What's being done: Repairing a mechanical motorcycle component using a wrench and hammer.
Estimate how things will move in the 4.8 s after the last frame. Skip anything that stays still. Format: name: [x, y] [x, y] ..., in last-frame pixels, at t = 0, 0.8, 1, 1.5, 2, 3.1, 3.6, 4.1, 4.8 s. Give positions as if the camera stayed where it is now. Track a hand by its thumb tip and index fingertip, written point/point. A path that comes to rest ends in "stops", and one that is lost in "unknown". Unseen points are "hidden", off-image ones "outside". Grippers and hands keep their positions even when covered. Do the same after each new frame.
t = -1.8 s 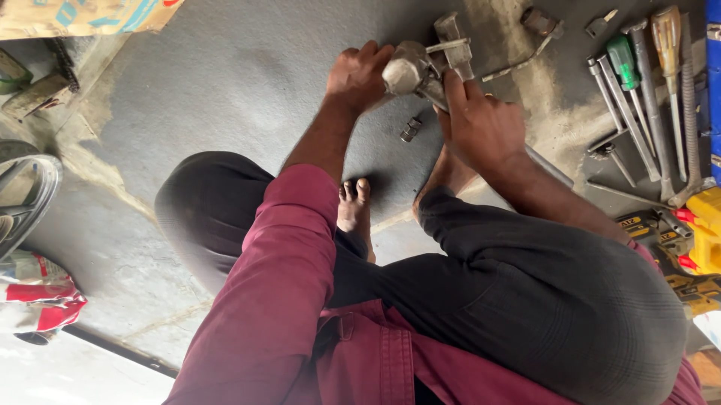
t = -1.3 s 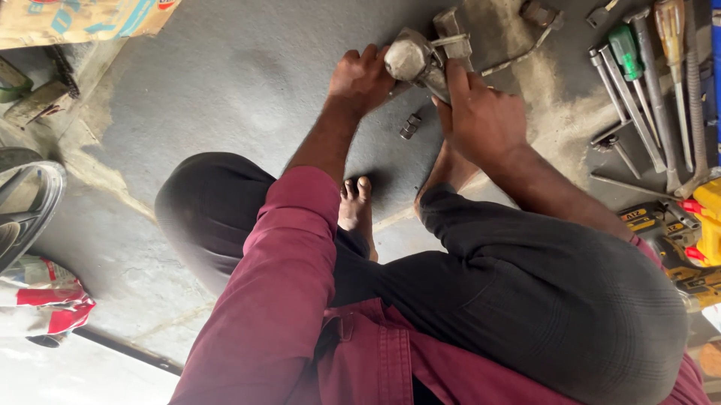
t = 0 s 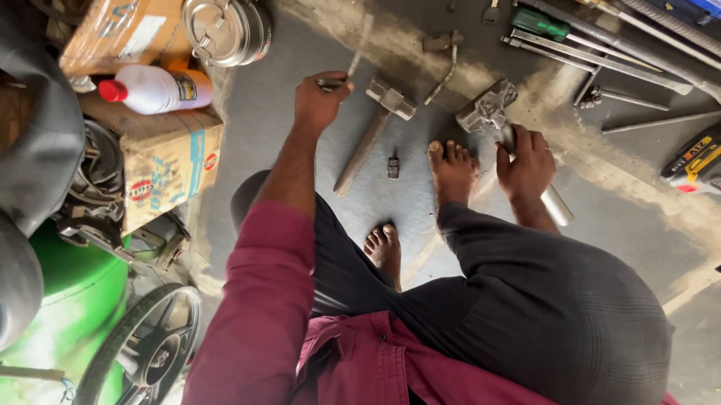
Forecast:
sledgehammer with steel handle: [505, 133] [484, 133] [484, 133] [484, 133] [464, 130] [435, 142] [426, 129] stops
bent T-wrench with thick rusty socket: [453, 65] [470, 62] [454, 60] [388, 116] [366, 101] [362, 108] [362, 115] [370, 116] [390, 109]
left hand: [354, 85]/[348, 74] [337, 87]/[330, 96] [337, 89]/[328, 87] [387, 131]/[392, 97] [362, 122]/[353, 117] [356, 126]/[355, 110] [358, 133]/[356, 121] [371, 140]/[366, 124] [370, 139]/[371, 116]
right hand: [498, 145]/[514, 126] [465, 71]/[480, 68] [456, 67]/[465, 65] [408, 114]/[407, 105] [454, 99]/[458, 93] [431, 152]/[440, 139] [423, 143]/[437, 131] stops

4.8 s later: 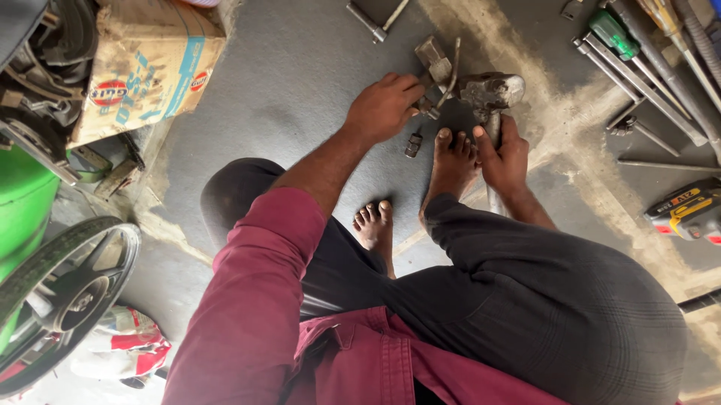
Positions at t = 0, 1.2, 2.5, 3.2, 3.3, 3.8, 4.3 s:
sledgehammer with steel handle: [493, 116] [473, 108] [473, 103] [482, 102] [481, 103] [463, 100] [464, 86]
bent T-wrench with thick rusty socket: [451, 84] [435, 76] [432, 74] [436, 71] [435, 71] [430, 75] [421, 81]
left hand: [415, 114]/[421, 89] [419, 108]/[415, 76] [421, 107]/[414, 81] [427, 98]/[416, 82] [425, 94]/[416, 83] [421, 86]/[418, 83] [417, 85]/[416, 83]
right hand: [477, 128]/[490, 118] [465, 117]/[484, 101] [465, 114]/[484, 100] [469, 116]/[489, 102] [469, 117]/[488, 103] [458, 109]/[477, 89] [460, 95]/[480, 75]

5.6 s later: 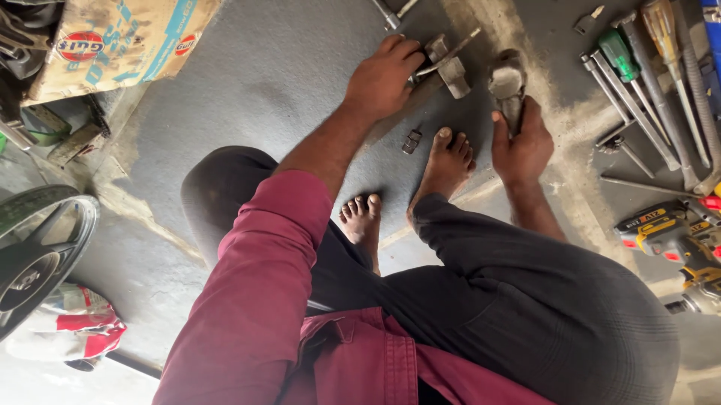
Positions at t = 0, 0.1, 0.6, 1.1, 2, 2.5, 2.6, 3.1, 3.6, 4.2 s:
sledgehammer with steel handle: [510, 104] [518, 106] [506, 109] [457, 102] [505, 117] [509, 115] [510, 114] [517, 114] [512, 114] [511, 116]
bent T-wrench with thick rusty socket: [439, 64] [440, 63] [435, 63] [423, 74] [437, 58] [435, 41] [440, 45] [433, 63] [422, 54] [441, 70]
left hand: [408, 87]/[420, 56] [404, 86]/[417, 57] [420, 77]/[415, 71] [417, 79]/[415, 73] [407, 70]/[417, 58] [429, 82]/[430, 58] [441, 82]/[442, 60] [422, 55]/[419, 80] [424, 58]/[412, 42] [435, 69]/[418, 81]
right hand: [495, 110]/[521, 95] [506, 114]/[532, 100] [491, 118]/[511, 105] [450, 113]/[475, 86] [492, 124]/[504, 116] [489, 122]/[503, 115] [489, 123]/[504, 115] [496, 117]/[500, 125] [491, 119]/[500, 124] [491, 122]/[498, 124]

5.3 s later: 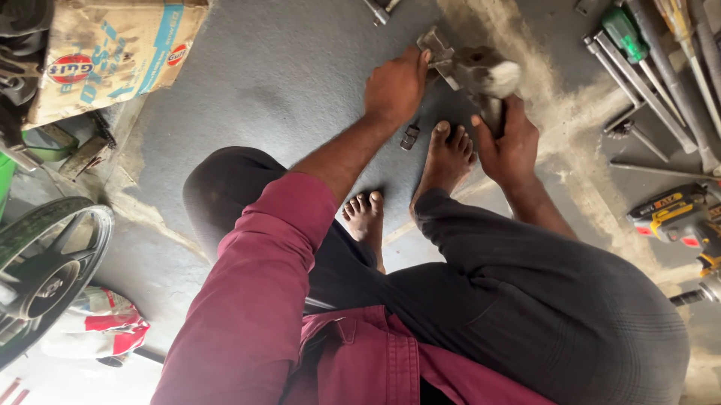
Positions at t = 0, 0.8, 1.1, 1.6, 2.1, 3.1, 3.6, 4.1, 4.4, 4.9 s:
sledgehammer with steel handle: [489, 99] [494, 102] [503, 105] [501, 107] [505, 110] [512, 103] [506, 98] [492, 102] [487, 102] [494, 99]
left hand: [427, 55]/[414, 65] [437, 77]/[416, 74] [431, 75]/[416, 73] [425, 93]/[417, 71] [426, 74]/[412, 75] [425, 65]/[412, 86] [433, 63]/[420, 88] [430, 55]/[420, 79] [433, 52]/[421, 72] [438, 77]/[423, 65]
right hand: [476, 116]/[500, 93] [479, 123]/[501, 103] [484, 122]/[504, 105] [485, 126]/[504, 108] [489, 125]/[506, 110] [494, 117]/[518, 102] [489, 114]/[511, 99] [481, 116]/[507, 89] [477, 118]/[502, 91] [481, 118]/[504, 94]

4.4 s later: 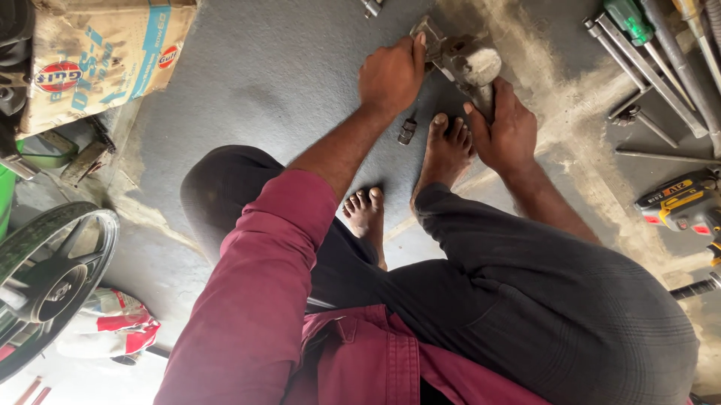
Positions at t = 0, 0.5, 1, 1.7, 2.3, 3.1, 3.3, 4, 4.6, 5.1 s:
sledgehammer with steel handle: [479, 88] [486, 84] [489, 83] [480, 86] [472, 81] [475, 76] [467, 74] [469, 80] [467, 77] [507, 80]
bent T-wrench with thick rusty socket: [429, 57] [429, 54] [432, 52] [423, 36] [423, 54] [420, 56] [420, 55] [419, 55] [420, 60] [421, 61]
left hand: [421, 39]/[411, 59] [427, 64]/[411, 52] [423, 59]/[418, 47] [409, 40]/[402, 29] [418, 51]/[407, 60] [414, 55]/[404, 61] [415, 57]/[405, 61] [414, 57]/[405, 63] [414, 65]/[403, 70] [414, 68]/[403, 71]
right hand: [469, 105]/[493, 76] [473, 104]/[496, 78] [475, 103]/[497, 81] [468, 105]/[489, 80] [465, 97]/[489, 69] [466, 94]/[491, 62] [463, 93]/[488, 60] [464, 100]/[488, 68] [461, 98]/[485, 67] [476, 96]/[497, 71]

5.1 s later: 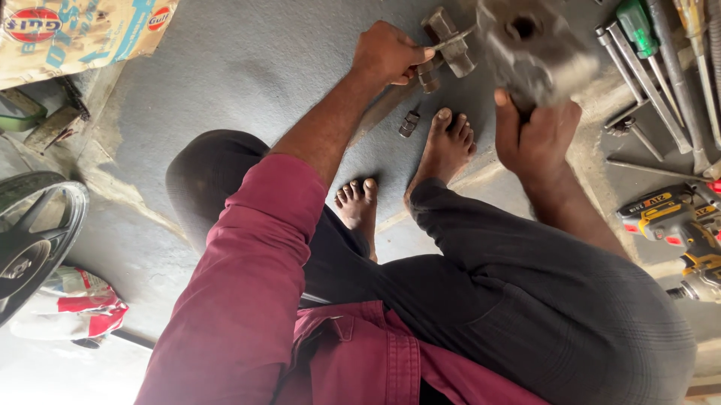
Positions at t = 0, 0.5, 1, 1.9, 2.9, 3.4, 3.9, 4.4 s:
sledgehammer with steel handle: [534, 73] [507, 60] [512, 81] [514, 80] [522, 80] [505, 84] [507, 85] [547, 147]
bent T-wrench with thick rusty socket: [438, 47] [435, 47] [441, 57] [433, 52] outside outside outside [501, 105]
left hand: [431, 53]/[418, 56] [430, 52]/[415, 60] [427, 62]/[417, 60] [427, 59]/[415, 59] [391, 20]/[378, 24] outside outside [492, 104]/[489, 96]
right hand: [499, 88]/[525, 63] [490, 84]/[518, 58] [489, 100]/[514, 82] [494, 100]/[518, 81] [510, 94]/[537, 75] [498, 99]/[518, 82] [503, 116]/[525, 101] [524, 95]/[498, 85]

